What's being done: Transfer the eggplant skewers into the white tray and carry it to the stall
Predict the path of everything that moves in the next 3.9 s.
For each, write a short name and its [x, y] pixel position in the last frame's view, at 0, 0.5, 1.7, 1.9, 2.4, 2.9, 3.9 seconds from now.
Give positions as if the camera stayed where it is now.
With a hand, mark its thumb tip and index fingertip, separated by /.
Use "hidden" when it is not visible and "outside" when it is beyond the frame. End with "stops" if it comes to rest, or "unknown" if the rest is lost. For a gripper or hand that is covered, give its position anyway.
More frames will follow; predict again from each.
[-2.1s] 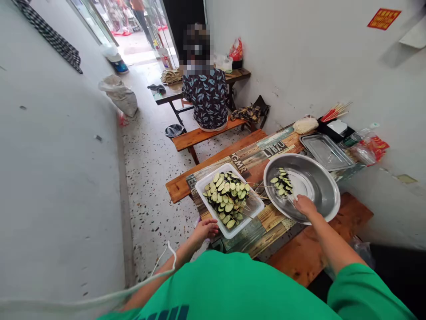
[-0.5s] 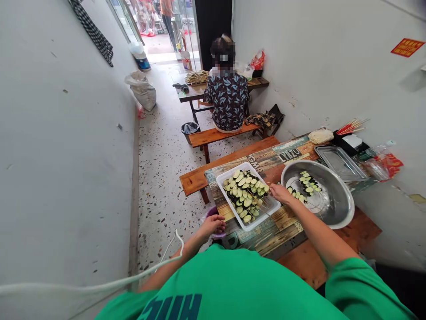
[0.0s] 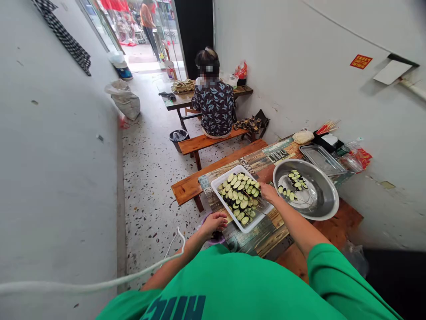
bunch of eggplant skewers: [250, 188] [292, 186] [302, 193] [302, 193] [302, 193] hidden hidden
bunch of eggplant skewers: hidden hidden [244, 190] [242, 190] [246, 189] [300, 182] [294, 177]
left hand: [227, 222]/[226, 218] [242, 213]/[238, 211] [243, 229]/[241, 224] [240, 231]/[239, 226] [242, 225]/[240, 222] [251, 219]/[247, 217] [253, 218]/[249, 216]
right hand: [261, 188]/[259, 188] [305, 195]/[303, 189] [254, 202]/[260, 184] [258, 199]/[259, 187] [269, 202]/[264, 189] [309, 200]/[310, 188] [286, 188]/[284, 180]

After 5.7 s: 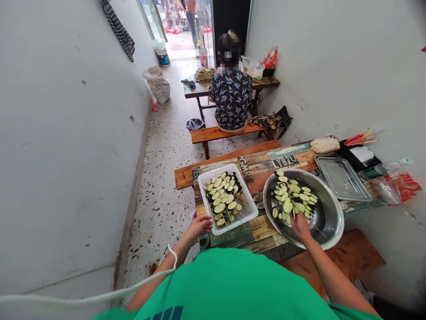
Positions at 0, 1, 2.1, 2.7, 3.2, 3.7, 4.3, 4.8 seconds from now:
bunch of eggplant skewers: hidden [298, 194] [283, 197] [283, 197] [283, 197] hidden hidden hidden
bunch of eggplant skewers: hidden hidden [222, 193] [223, 192] [244, 187] [294, 196] [300, 192] [294, 192]
left hand: [212, 222]/[211, 219] [225, 221]/[224, 218] [219, 227]/[223, 218] [216, 223]/[219, 217] [218, 221]/[218, 215] [226, 223]/[227, 218] [230, 219]/[229, 216] [224, 218]/[223, 214]

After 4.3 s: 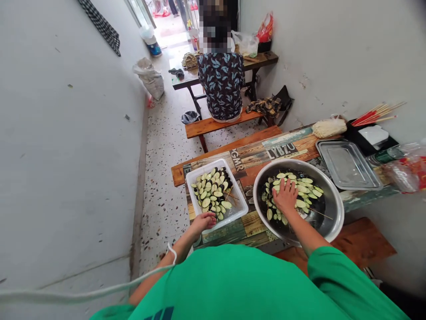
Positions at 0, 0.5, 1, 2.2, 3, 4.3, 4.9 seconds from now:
bunch of eggplant skewers: [293, 188] [285, 187] [274, 195] hidden hidden hidden hidden
bunch of eggplant skewers: hidden hidden [202, 194] [188, 201] [243, 183] [279, 186] [280, 191]
left hand: [215, 220]/[215, 216] [209, 219]/[208, 215] [211, 218]/[211, 209] [194, 220]/[197, 220] [251, 210]/[250, 210] [279, 212]/[281, 195] [273, 213]/[279, 198]
right hand: [275, 190]/[282, 180] [270, 195]/[277, 184] [218, 204]/[220, 193] [219, 192]/[222, 193] [303, 211]/[305, 211] [317, 206]/[315, 204] [307, 224]/[305, 227]

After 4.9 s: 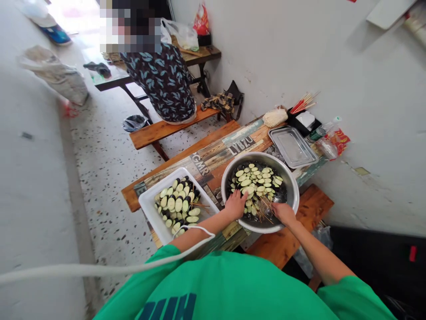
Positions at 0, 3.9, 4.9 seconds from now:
left hand: [244, 208]/[247, 191] [178, 231]/[178, 229] [179, 206]/[173, 194]
right hand: [274, 207]/[273, 211] [178, 204]/[182, 202] [183, 213]/[180, 206]

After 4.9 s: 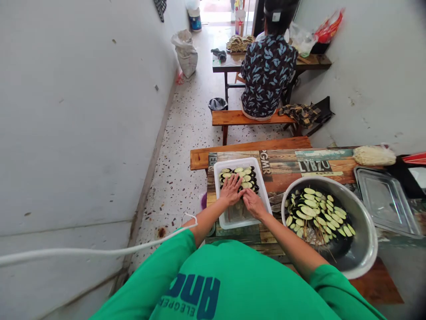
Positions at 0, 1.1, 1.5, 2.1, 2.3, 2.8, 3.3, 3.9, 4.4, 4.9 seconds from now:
bunch of eggplant skewers: [308, 209] [313, 208] [314, 207] [318, 204] [267, 206] [241, 199] [241, 200] [234, 203] [240, 199] [236, 197]
left hand: [243, 189]/[241, 177] [243, 191]/[239, 178] [239, 201]/[239, 190] [232, 190]/[230, 180] [238, 196]/[237, 182] [242, 217]/[235, 191] [233, 198]/[230, 192] [224, 193]/[226, 194] [234, 213]/[236, 200] [233, 212]/[232, 211]
right hand: [243, 197]/[240, 190] [307, 218]/[319, 219] [310, 222]/[313, 226] [319, 224]/[322, 226] [290, 210]/[289, 210] [236, 179]/[235, 179] [250, 202]/[252, 208] [232, 189]/[232, 189] [244, 190]/[247, 190] [243, 190]/[239, 190]

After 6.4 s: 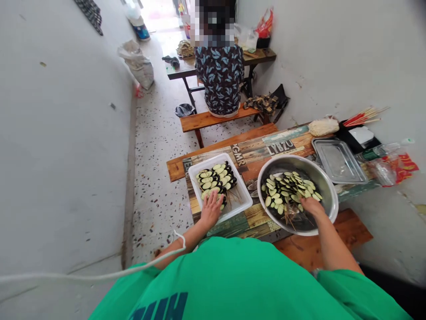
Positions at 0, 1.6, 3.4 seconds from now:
bunch of eggplant skewers: [298, 187] [325, 177] [238, 197]
left hand: [220, 210]/[223, 195] [235, 204]/[236, 189] [239, 213]/[232, 183]
right hand: [300, 198]/[303, 203] [337, 203]/[339, 208] [249, 194]/[252, 192]

